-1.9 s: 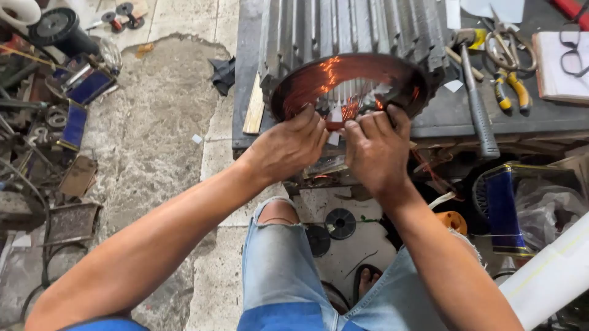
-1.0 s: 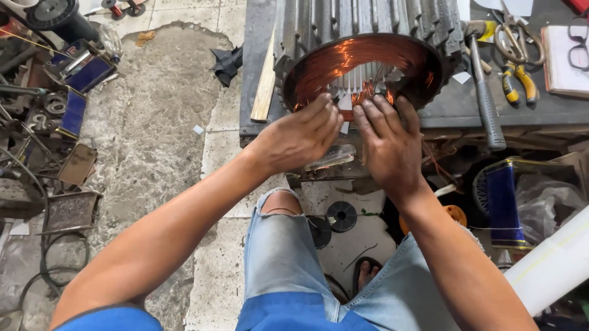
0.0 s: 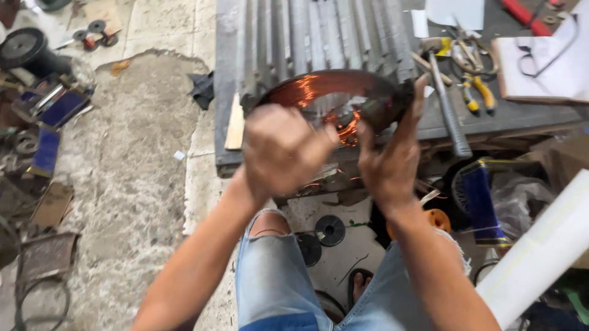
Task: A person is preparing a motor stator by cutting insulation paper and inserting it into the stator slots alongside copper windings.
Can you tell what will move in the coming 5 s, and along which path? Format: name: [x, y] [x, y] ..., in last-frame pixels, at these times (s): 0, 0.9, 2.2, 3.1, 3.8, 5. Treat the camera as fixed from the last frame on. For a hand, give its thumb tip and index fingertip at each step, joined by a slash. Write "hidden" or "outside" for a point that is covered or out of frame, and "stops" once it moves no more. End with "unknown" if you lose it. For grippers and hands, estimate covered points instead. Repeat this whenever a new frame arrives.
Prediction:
finned motor stator with copper windings: [327, 60] [312, 62] [325, 51] [317, 55] stops
small white insulation paper strip: hidden hidden hidden [362, 215] [320, 226] [317, 208]
large metal scissors: [469, 53] [469, 53] [469, 53] [469, 53] [464, 46] [475, 101]
left hand: [333, 136]/[333, 131] [336, 159]/[338, 130] [334, 150]/[340, 134] [366, 222]/[368, 214] [321, 211]/[331, 208] [318, 186]/[326, 187]
right hand: [361, 120]/[422, 85] [565, 231]/outside [460, 7]/[454, 9] [382, 213]/[379, 194] [472, 60]/[482, 75] [481, 127]/[483, 110]

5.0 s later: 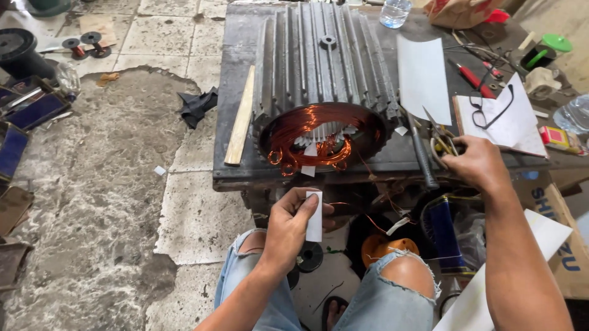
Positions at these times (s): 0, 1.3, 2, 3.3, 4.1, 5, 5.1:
small white insulation paper strip: [314, 216] [408, 174] [349, 221] [370, 185] [395, 201] [417, 209] [418, 209]
large metal scissors: [442, 140] [493, 154] [381, 238] hidden hidden hidden hidden
left hand: [316, 196]/[322, 199] [413, 154]/[419, 157] [353, 200]/[357, 201] [372, 174]/[375, 168] [398, 190]/[393, 182] [420, 198]/[415, 191] [420, 198]/[415, 191]
right hand: [447, 161]/[447, 148] [467, 157]/[489, 166] [364, 254]/[392, 250] [501, 329]/[499, 323] outside outside outside

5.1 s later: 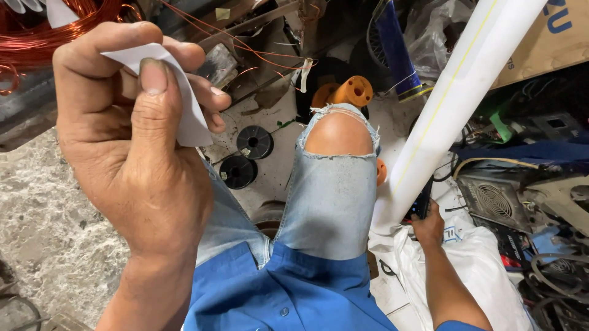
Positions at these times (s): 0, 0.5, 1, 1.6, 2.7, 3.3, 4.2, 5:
small white insulation paper strip: [177, 92] [130, 106] [18, 159] [121, 122] [119, 162] [82, 121] [119, 148] [108, 155]
large metal scissors: hidden hidden hidden hidden outside outside [253, 136] outside
left hand: [152, 64]/[148, 47] [99, 79]/[90, 52] outside [82, 167]/[61, 102] [95, 136]/[109, 138] [72, 125]/[60, 67] [101, 116]/[118, 99] [90, 127]/[97, 120]
right hand: [413, 215]/[430, 199] [420, 218]/[438, 197] [497, 185]/[498, 167] [181, 163]/[181, 49] outside outside [209, 173]/[247, 157] outside

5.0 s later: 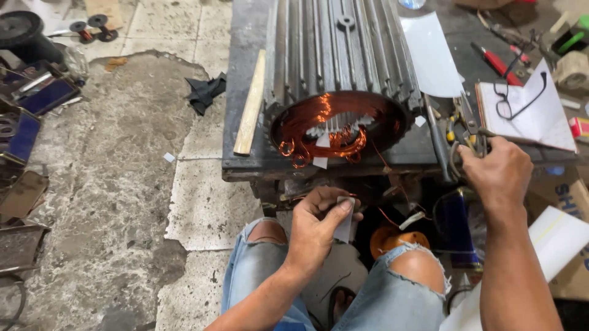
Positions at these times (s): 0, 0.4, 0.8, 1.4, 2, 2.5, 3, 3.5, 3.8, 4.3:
small white insulation paper strip: [344, 219] [345, 217] [351, 217] [351, 212] [371, 203] [360, 208] [340, 205] [345, 208] [352, 209] [352, 215]
large metal scissors: [471, 147] [461, 117] [465, 128] stops
left hand: [348, 203]/[349, 200] [343, 200]/[342, 196] [345, 209]/[344, 199] [350, 215]/[352, 192] [373, 206]/[369, 196] [362, 207]/[356, 201] [356, 210]/[354, 201] [361, 215]/[355, 205] [356, 208]/[348, 190] [358, 223]/[357, 187]
right hand: [459, 147]/[485, 157] [464, 126]/[469, 121] [350, 223]/[353, 208] [352, 224]/[352, 205] [371, 218]/[374, 202] [357, 219]/[358, 207] [352, 223]/[349, 210] [360, 228]/[356, 212] [365, 228]/[369, 213] [355, 227]/[359, 209]

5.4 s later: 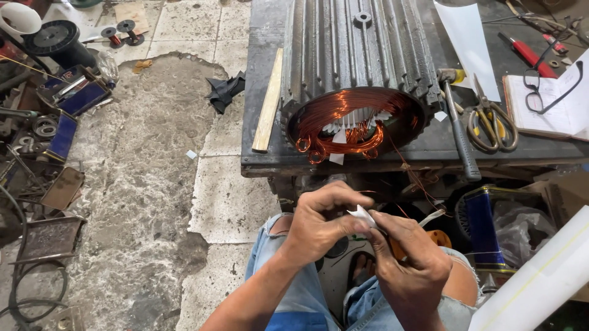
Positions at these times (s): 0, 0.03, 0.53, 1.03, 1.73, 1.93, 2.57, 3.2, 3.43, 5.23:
finned motor stator with copper windings: [359, 69] [359, 69] [359, 69] [359, 69] [359, 69] [359, 69] [355, 64] [363, 50] [367, 41] hidden
small white insulation paper strip: [362, 216] [362, 216] [357, 216] [358, 215] [367, 223] [382, 202] [426, 116] [476, 19] [469, 15] hidden
left hand: [369, 225]/[370, 203] [370, 228]/[373, 199] [373, 235]/[374, 215] [365, 221]/[367, 194] [371, 218]/[370, 207] [367, 214]/[360, 174] [330, 82]/[340, 43] [341, 104]/[335, 51] [346, 102]/[342, 52] unknown
right hand: [367, 229]/[375, 215] [368, 230]/[376, 216] [367, 232]/[376, 221] [367, 236]/[370, 214] [367, 231]/[362, 218] [385, 218]/[383, 203] [402, 101]/[403, 100] [454, 32]/[459, 31] [454, 30]/[453, 32] unknown

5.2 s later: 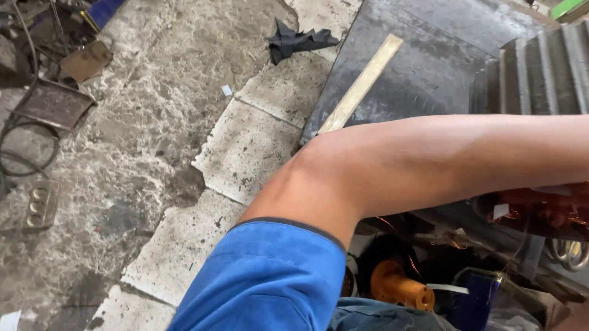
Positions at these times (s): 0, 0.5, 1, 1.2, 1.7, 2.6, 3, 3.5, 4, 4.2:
finned motor stator with copper windings: hidden hidden outside outside [524, 57] [551, 105] [587, 131] [552, 123] [550, 121] [543, 121]

